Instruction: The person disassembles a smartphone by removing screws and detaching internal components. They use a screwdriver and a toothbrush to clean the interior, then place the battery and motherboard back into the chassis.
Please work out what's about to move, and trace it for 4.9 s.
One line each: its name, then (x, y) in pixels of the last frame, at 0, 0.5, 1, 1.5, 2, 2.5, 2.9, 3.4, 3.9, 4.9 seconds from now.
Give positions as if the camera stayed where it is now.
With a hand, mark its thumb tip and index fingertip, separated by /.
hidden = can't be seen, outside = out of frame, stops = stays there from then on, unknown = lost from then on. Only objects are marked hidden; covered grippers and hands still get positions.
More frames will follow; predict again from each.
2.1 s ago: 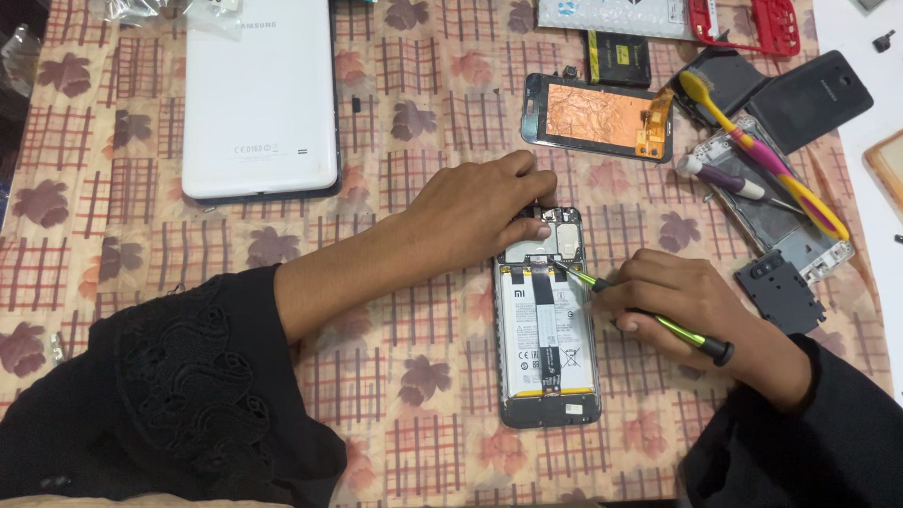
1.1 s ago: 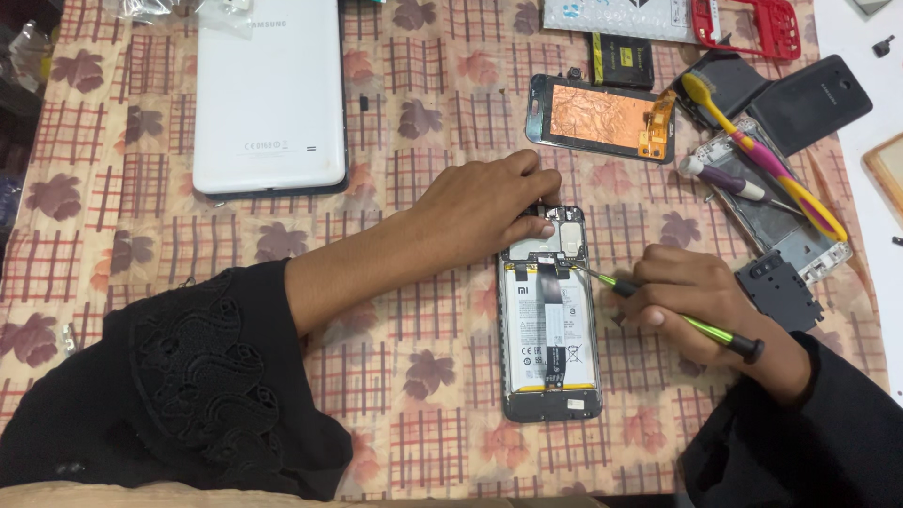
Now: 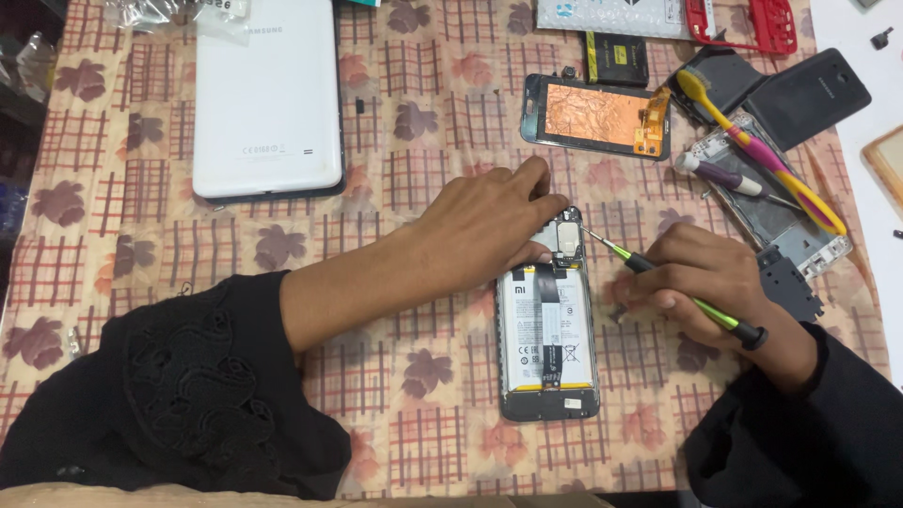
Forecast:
green and black screwdriver: (680, 292) (687, 292) (650, 320) (709, 356) (669, 266) (663, 271) (667, 263) (666, 262) (716, 260) (665, 348)
phone motherboard: (556, 238) (570, 242) (478, 219) (412, 211) stops
opened smartphone chassis with battery: (546, 316) (546, 316) (546, 316) (546, 316) (546, 316) (546, 316) (546, 316) (546, 316) (546, 316) (547, 288)
left hand: (544, 268)/(557, 199) (553, 255)/(572, 212) (476, 208)/(462, 191) (497, 406)/(511, 373) (527, 438)/(546, 381) (565, 475)/(572, 432) (566, 497)/(571, 459) (569, 503)/(572, 470) outside/(572, 481) (541, 391)/(530, 371)
right hand: (654, 293)/(635, 287) (666, 297)/(641, 287) (606, 370)/(602, 325) (686, 392)/(655, 341) (636, 291)/(705, 217) (636, 296)/(695, 235) (642, 282)/(705, 217) (640, 283)/(698, 222) (676, 273)/(776, 197) (636, 381)/(639, 339)

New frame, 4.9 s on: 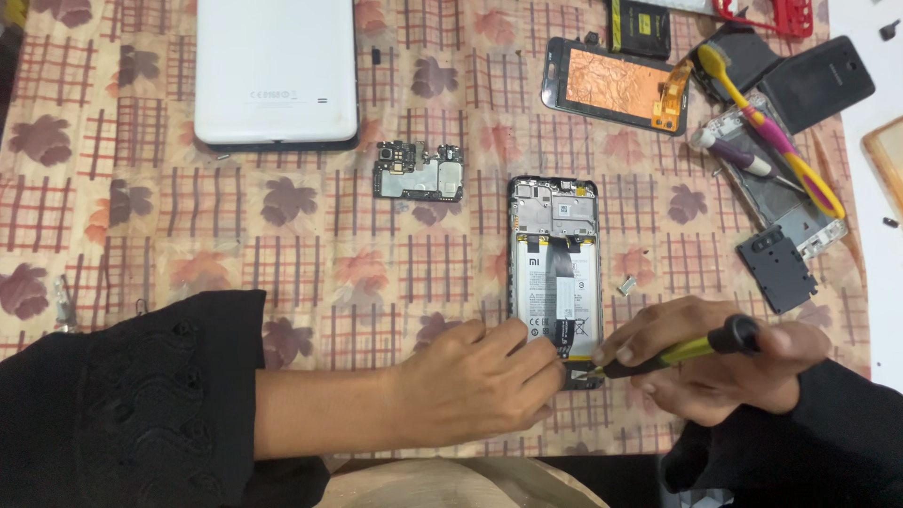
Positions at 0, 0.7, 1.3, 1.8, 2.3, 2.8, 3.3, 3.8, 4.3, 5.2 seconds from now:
green and black screwdriver: (677, 354) (677, 386) (657, 374) (643, 368) (670, 377) (657, 367) (669, 368) (674, 357) (677, 366) (656, 348)
opened smartphone chassis with battery: (555, 282) (555, 280) (556, 265) (555, 260) (562, 250) (559, 244) (558, 245) (560, 245) (562, 244) (553, 245)
left hand: (539, 390)/(529, 369) (533, 391)/(521, 370) (543, 377)/(527, 346) (537, 385)/(532, 343) (538, 383)/(539, 337) (541, 375)/(536, 338) (541, 371)/(536, 337) (545, 372)/(541, 335) (542, 375)/(541, 335) (535, 372)/(536, 327)
right hand: (641, 384)/(653, 344) (629, 397)/(742, 368) (639, 395)/(653, 349) (649, 384)/(680, 357) (628, 387)/(730, 401) (645, 409)/(698, 367) (625, 381)/(734, 363) (645, 372)/(761, 352) (645, 390)/(758, 362) (677, 375)/(633, 362)

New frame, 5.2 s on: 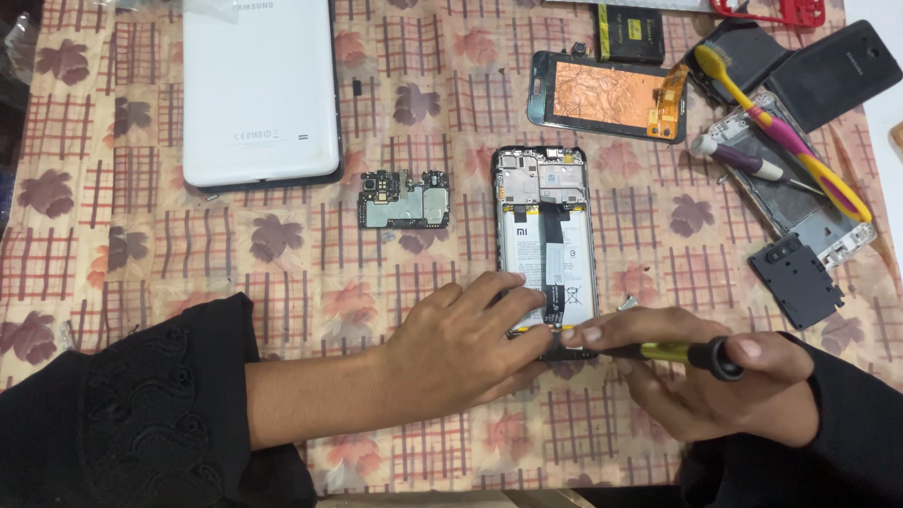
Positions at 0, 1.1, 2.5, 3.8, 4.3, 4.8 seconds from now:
green and black screwdriver: (655, 350) (692, 377) (671, 347) (623, 331) (623, 331) (615, 341)
left hand: (534, 377)/(531, 333) (545, 361)/(541, 347) (468, 280)/(473, 280) (488, 305)/(488, 292) stops
right hand: (678, 376)/(631, 364) (779, 385)/(668, 375) (687, 383)/(705, 347) (604, 349)/(659, 300) (625, 336)/(683, 307) (610, 355)/(679, 329)

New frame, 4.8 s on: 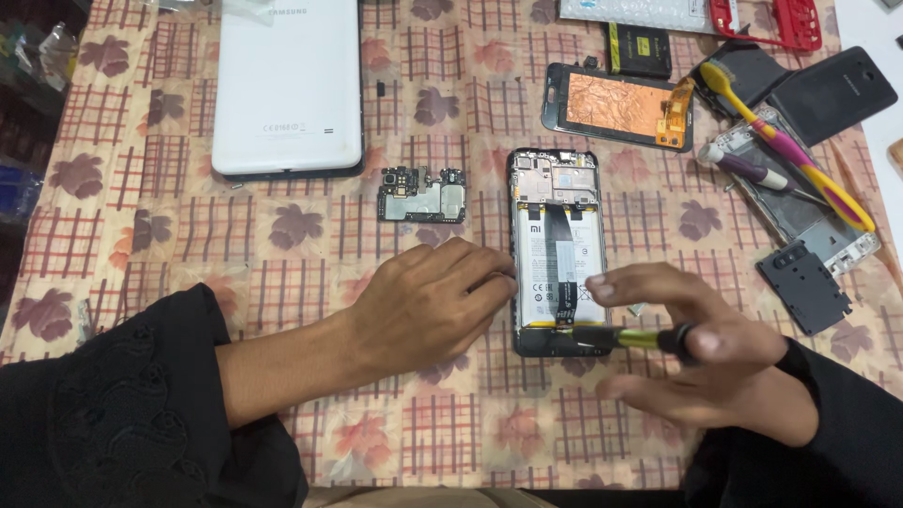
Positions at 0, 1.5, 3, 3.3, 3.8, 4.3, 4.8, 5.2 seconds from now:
green and black screwdriver: (632, 339) (652, 317) (641, 334) (595, 343) (636, 345) (650, 337) (648, 329) (630, 321)
right hand: (624, 356)/(703, 325) (637, 336)/(728, 290) (612, 357)/(707, 320) (595, 386)/(607, 348) (598, 370)/(660, 358) (614, 360)/(649, 338) (608, 351)/(687, 317) (629, 336)/(690, 287)

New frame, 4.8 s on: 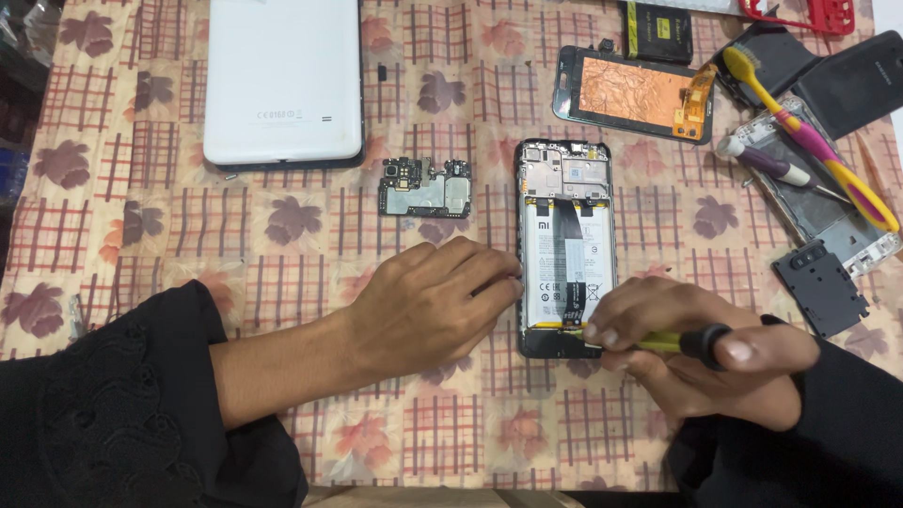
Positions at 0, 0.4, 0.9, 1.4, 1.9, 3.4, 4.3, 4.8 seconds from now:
green and black screwdriver: (655, 341) (637, 333) (627, 337) (622, 335) (627, 348) (679, 347) stops
left hand: (499, 299)/(505, 282) (494, 297)/(500, 284) (519, 442)/(517, 358) (507, 444)/(523, 361) (515, 438)/(521, 361) (524, 429)/(526, 359) stops
right hand: (613, 361)/(697, 333) (635, 346)/(702, 304) (607, 371)/(651, 320) (592, 371)/(653, 324) (597, 374)/(649, 340) (658, 372)/(730, 342) (652, 369)/(743, 347) (663, 373)/(747, 348)

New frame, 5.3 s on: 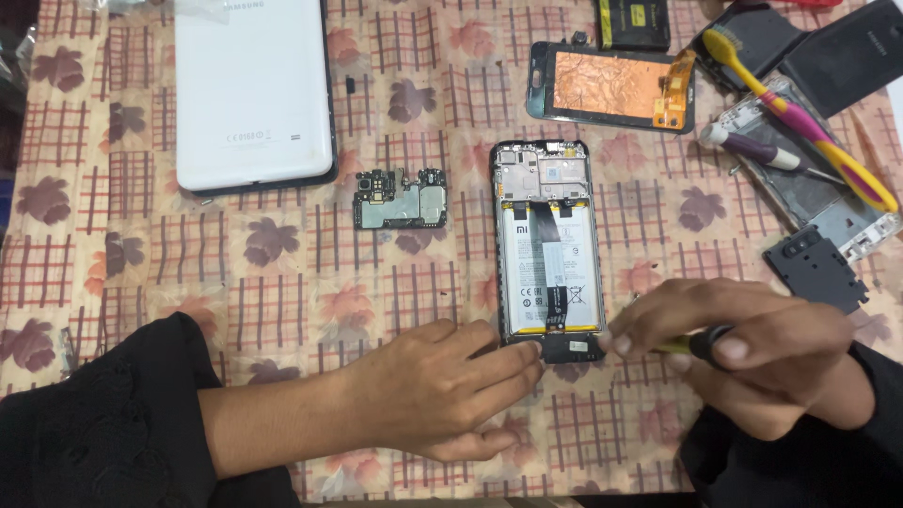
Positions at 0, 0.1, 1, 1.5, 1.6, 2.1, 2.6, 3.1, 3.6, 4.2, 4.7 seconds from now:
green and black screwdriver: (673, 343) (655, 347) (670, 345) (662, 323) (662, 327) (679, 353) (683, 374) (695, 365) (605, 323) (602, 336) (617, 332)
left hand: (517, 440)/(516, 366) (519, 438)/(515, 366) (515, 435)/(542, 366) (544, 459)/(477, 361) (545, 455)/(475, 370) (541, 441)/(476, 372) (545, 448)/(505, 354) (540, 402)/(549, 348) (536, 378)/(518, 350) (529, 389)/(523, 346) (532, 388)/(512, 349)
right hand: (675, 351)/(700, 327) (653, 396)/(714, 355) (642, 364)/(715, 317) (640, 359)/(684, 318) (649, 356)/(702, 303) (661, 369)/(657, 337) (759, 400)/(660, 358) (659, 385)/(685, 329) (622, 360)/(598, 330) (586, 384)/(558, 322) (599, 374)/(567, 310)

